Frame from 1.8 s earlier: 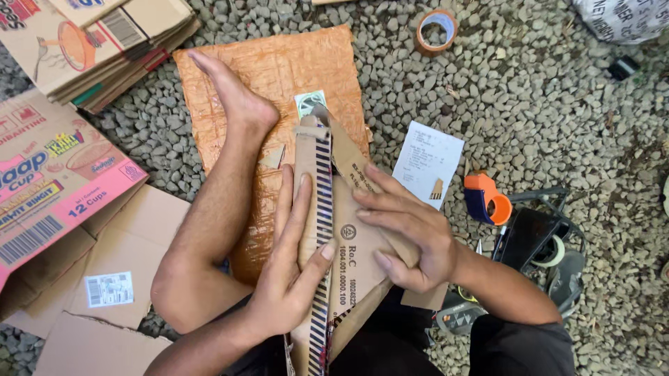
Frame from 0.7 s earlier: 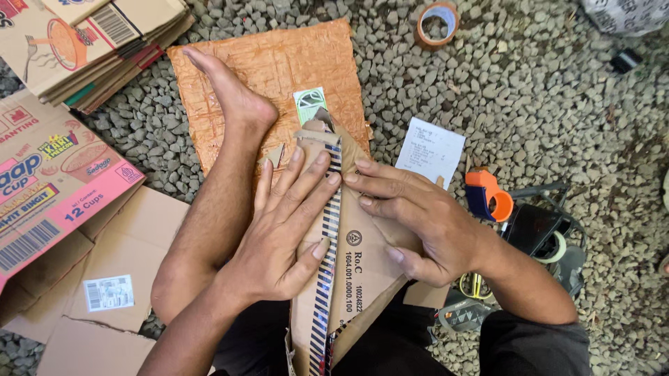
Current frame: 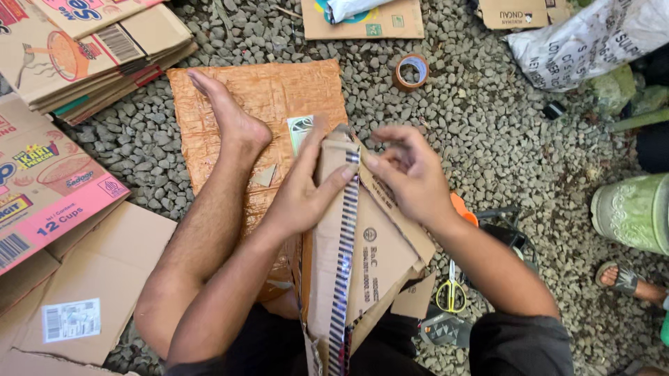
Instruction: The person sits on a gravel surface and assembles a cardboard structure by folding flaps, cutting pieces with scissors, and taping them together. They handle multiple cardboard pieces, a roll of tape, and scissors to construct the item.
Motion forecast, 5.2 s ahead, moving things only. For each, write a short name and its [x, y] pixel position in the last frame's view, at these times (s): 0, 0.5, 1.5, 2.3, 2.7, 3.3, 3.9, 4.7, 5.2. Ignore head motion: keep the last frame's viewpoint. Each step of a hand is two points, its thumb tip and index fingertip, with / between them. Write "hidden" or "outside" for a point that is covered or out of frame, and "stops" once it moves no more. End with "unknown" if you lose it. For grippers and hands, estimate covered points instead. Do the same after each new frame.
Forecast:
folded cardboard box with striped edge: [358, 249] [357, 255] [359, 254] [331, 267] [328, 271] [329, 271] [335, 267] [331, 252] [333, 254]
left hand: [351, 169]/[316, 111] [349, 171]/[330, 121] [329, 151]/[339, 121] [288, 162]/[305, 150] [267, 161]/[284, 164] [306, 159]/[311, 152] [325, 146]/[228, 84] [313, 155]/[309, 133] [320, 157]/[309, 135]
right hand: [372, 160]/[378, 136] [370, 168]/[360, 151] [368, 165]/[360, 143] [328, 180]/[332, 162] [322, 187]/[330, 176] [324, 185]/[325, 167] [338, 184]/[337, 173] [343, 170]/[341, 150] [344, 170]/[343, 162]

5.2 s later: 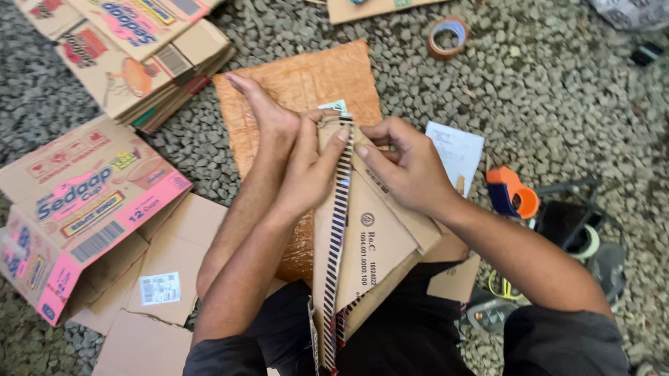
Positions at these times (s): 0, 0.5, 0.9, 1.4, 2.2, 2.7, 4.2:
folded cardboard box with striped edge: [359, 235] [361, 242] [365, 242] [372, 239] [370, 237] [365, 237] hidden
yellow-handled scissors: [502, 284] [502, 284] [502, 284] [502, 284] [502, 284] [502, 284] [487, 292]
left hand: [340, 137]/[330, 116] [344, 136]/[336, 127] [336, 130]/[339, 124] [340, 105]/[339, 113] [343, 128]/[334, 99] [350, 144]/[342, 118] unknown
right hand: [362, 148]/[362, 139] [365, 155]/[362, 145] [371, 167]/[353, 164] [385, 164]/[364, 158] [384, 162]/[361, 157] [380, 164]/[364, 161] [498, 298]/[502, 293]

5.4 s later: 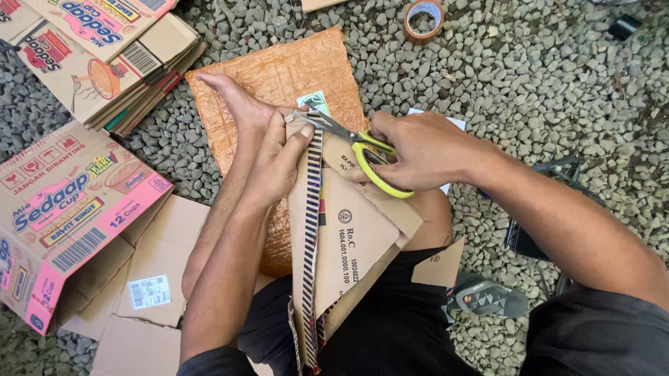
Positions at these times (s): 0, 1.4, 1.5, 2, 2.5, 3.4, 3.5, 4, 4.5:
folded cardboard box with striped edge: [338, 232] [277, 245] [282, 244] [342, 227] [350, 241] [322, 248] [327, 246] [347, 243] [375, 248]
yellow-handled scissors: [353, 141] [464, 304] stops
orange and blue tape dispenser: [483, 191] [483, 191] [484, 191] [518, 141] [362, 182] [355, 173] [354, 175] [345, 185] [339, 204]
left hand: [301, 126]/[279, 79] [254, 151]/[262, 143] [259, 147]/[251, 123] [310, 125]/[309, 106] [339, 117]/[330, 102] [265, 178]/[301, 165] [265, 180]/[300, 169] [307, 206]/[309, 182] [355, 213]/[335, 189]
right hand: [354, 181]/[389, 147] [478, 237]/[498, 229] [470, 202]/[498, 195] [482, 179]/[500, 134] [384, 243]/[381, 191] [377, 228]/[362, 173] [376, 227]/[362, 171] [361, 229]/[348, 177] [332, 240]/[321, 179]

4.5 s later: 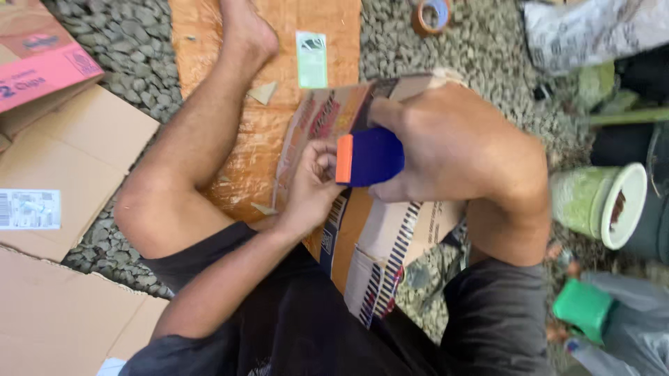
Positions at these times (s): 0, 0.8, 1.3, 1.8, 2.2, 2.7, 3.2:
folded cardboard box with striped edge: [366, 209] [359, 206] [359, 205] [357, 212] [343, 216] [344, 258] [348, 257]
orange and blue tape dispenser: [369, 158] [353, 145] [351, 145] [360, 168] [351, 191] [344, 193] [353, 193]
left hand: [356, 172]/[342, 145] [342, 173]/[316, 149] [331, 172]/[335, 154] [444, 81]/[469, 52] [438, 138]/[442, 128] [428, 168]/[423, 166] [406, 164]/[408, 157]
right hand: [380, 187]/[384, 128] [363, 174]/[368, 112] [360, 167]/[372, 115] [374, 199]/[383, 149] [363, 225]/[380, 171] [356, 224]/[362, 168] [374, 230]/[383, 172]

